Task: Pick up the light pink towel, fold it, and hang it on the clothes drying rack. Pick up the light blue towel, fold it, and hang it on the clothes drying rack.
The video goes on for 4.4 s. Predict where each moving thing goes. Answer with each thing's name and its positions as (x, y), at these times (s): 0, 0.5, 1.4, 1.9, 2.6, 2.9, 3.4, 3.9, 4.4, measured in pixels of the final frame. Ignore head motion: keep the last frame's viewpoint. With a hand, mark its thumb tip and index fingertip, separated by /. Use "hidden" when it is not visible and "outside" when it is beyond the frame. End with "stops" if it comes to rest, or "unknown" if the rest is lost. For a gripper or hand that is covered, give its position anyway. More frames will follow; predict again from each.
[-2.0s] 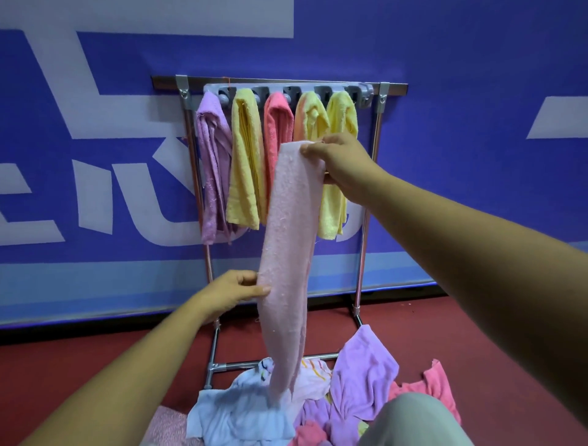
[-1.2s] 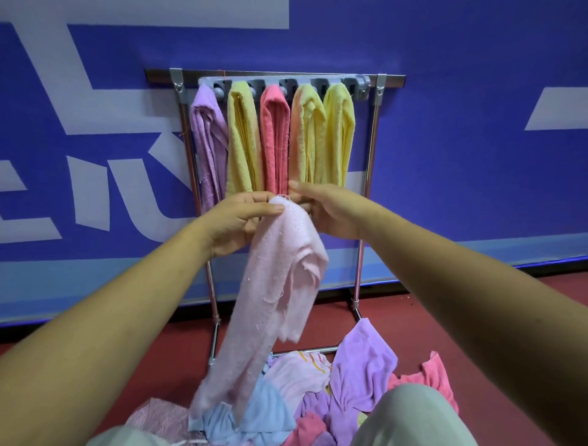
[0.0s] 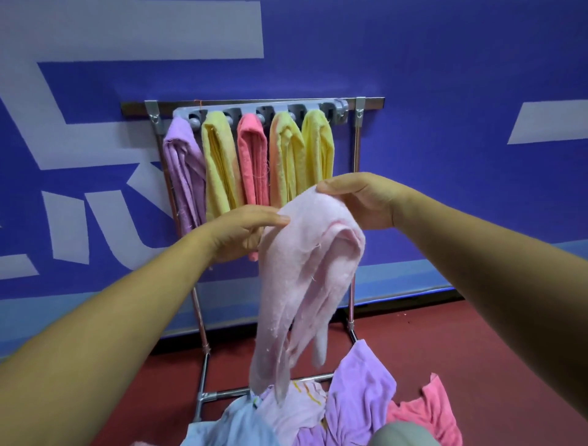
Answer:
plain light pink towel: (300, 267) (352, 208) (351, 158) (347, 164) (349, 169) (357, 167) (320, 224) stops
light blue towel: (234, 429) (234, 429) (234, 429) (234, 429) (234, 429) (234, 429) (234, 429) (234, 429) (243, 440)
left hand: (294, 219)/(294, 228) (342, 170)/(342, 179) (340, 98)/(338, 93) (337, 108)/(337, 104) (346, 123)/(341, 130) (349, 151)/(343, 153) (299, 257)/(297, 253) (248, 372)/(250, 370) (246, 437)/(248, 414)
right hand: (319, 194)/(304, 211) (359, 160)/(348, 169) (360, 100)/(354, 104) (353, 120)/(356, 121) (358, 130)/(364, 140) (367, 148)/(364, 154) (331, 257)/(341, 259) (298, 369)/(306, 363) (276, 439)/(280, 434)

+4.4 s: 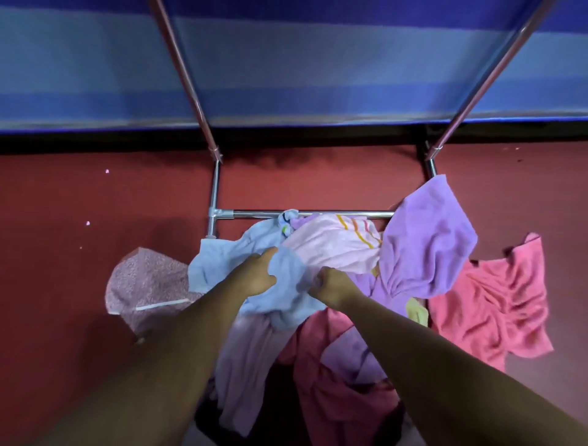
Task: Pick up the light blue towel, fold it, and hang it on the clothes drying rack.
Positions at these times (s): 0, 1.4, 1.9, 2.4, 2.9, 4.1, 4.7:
left hand: (272, 277)/(274, 251) (320, 259)/(298, 233) (269, 215)/(258, 209) (201, 152)/(226, 170) (191, 149)/(257, 150) (174, 212)/(163, 232) (202, 221)/(214, 207)
right hand: (312, 289)/(320, 289) (330, 134)/(340, 158) (343, 69)/(396, 78) (361, 138)/(366, 92) (195, 232)/(163, 214) (445, 151)/(445, 125) (379, 115)/(377, 95)

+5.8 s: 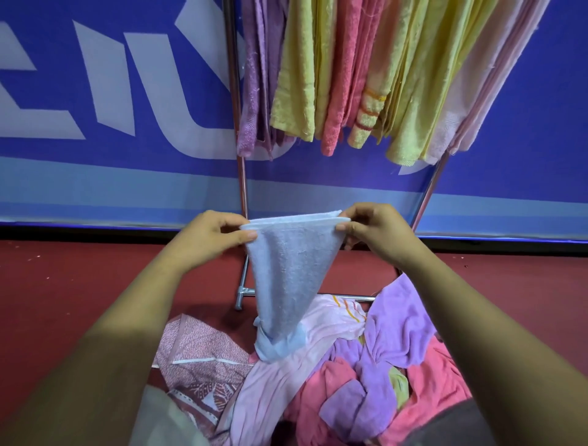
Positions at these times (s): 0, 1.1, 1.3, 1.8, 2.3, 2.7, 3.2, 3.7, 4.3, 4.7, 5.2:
light blue towel: (288, 276) (346, 157) (337, 163) (344, 169) (336, 198) (298, 203) (303, 211) (299, 198) (285, 197) (307, 195) (265, 219)
left hand: (257, 234)/(258, 238) outside outside outside outside outside (309, 10)/(297, 25) outside outside (291, 188)/(283, 198) (293, 69)/(307, 75)
right hand: (340, 227)/(341, 229) outside outside outside outside outside outside outside outside outside (335, 86)/(329, 99)

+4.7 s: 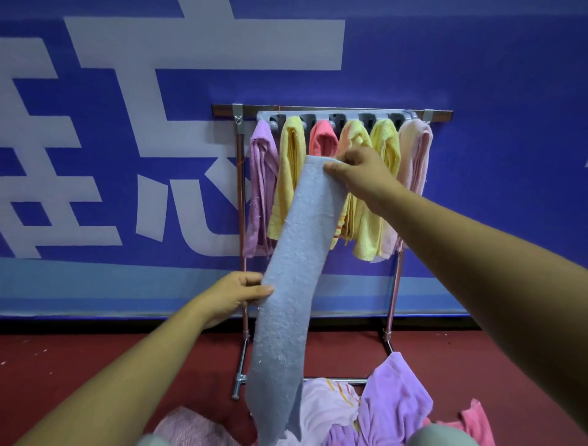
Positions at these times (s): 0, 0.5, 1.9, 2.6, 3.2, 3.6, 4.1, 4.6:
light blue towel: (289, 294) (265, 311) (267, 285) (248, 229) (263, 153) (272, 182) (257, 193) (254, 196)
left hand: (280, 290)/(276, 295) (278, 237)/(285, 240) (261, 256)/(259, 262) (246, 156)/(253, 169) (248, 106)/(250, 114) (256, 129)/(252, 134) (256, 145)/(254, 144) (248, 169)/(251, 151)
right hand: (326, 163)/(328, 174) (302, 235)/(300, 239) (297, 238)/(288, 243) (266, 164)/(272, 167) (269, 101)/(265, 95) (275, 118)/(271, 118) (277, 152)/(273, 149) (279, 171)/(273, 169)

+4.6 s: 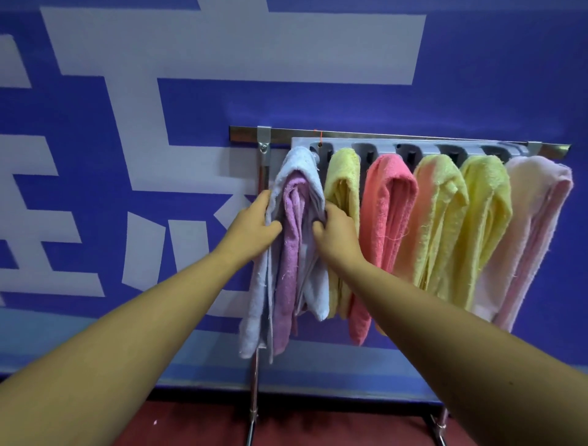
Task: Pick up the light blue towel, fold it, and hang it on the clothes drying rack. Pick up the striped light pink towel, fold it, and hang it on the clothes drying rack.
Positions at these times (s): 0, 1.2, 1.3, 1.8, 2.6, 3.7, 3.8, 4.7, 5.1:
light blue towel: (280, 253) (307, 295) stops
left hand: (276, 221)/(283, 195) outside outside outside outside outside outside outside outside
right hand: (321, 224)/(312, 220) outside outside outside outside outside outside outside outside

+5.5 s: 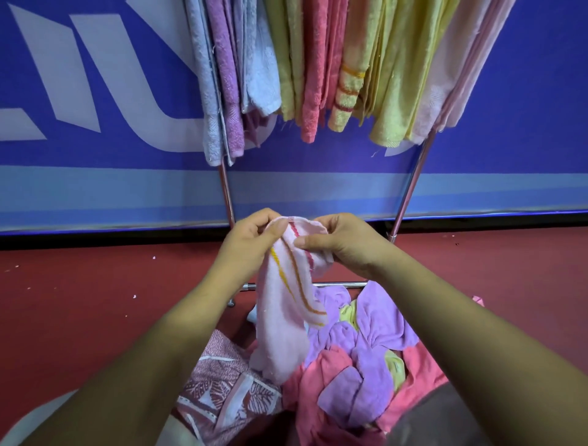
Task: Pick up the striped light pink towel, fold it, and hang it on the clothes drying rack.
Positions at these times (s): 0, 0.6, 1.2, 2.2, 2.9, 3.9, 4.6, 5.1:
striped light pink towel: (288, 294) (286, 288) (273, 272) (290, 290) (285, 296) (287, 278) (294, 176) (317, 216)
left hand: (288, 218)/(286, 234) (264, 204)/(266, 220) (187, 202)/(187, 213) (268, 251)/(287, 237) (286, 240)/(296, 239) (280, 260)/(267, 265) (242, 45)/(215, 64) (239, 21)/(203, 33)
right hand: (295, 246)/(305, 251) (299, 266)/(312, 261) (356, 222)/(356, 226) (331, 220)/(329, 218) (303, 229)/(299, 230) (323, 201)/(324, 210) (377, 25)/(374, 33) outside/(410, 15)

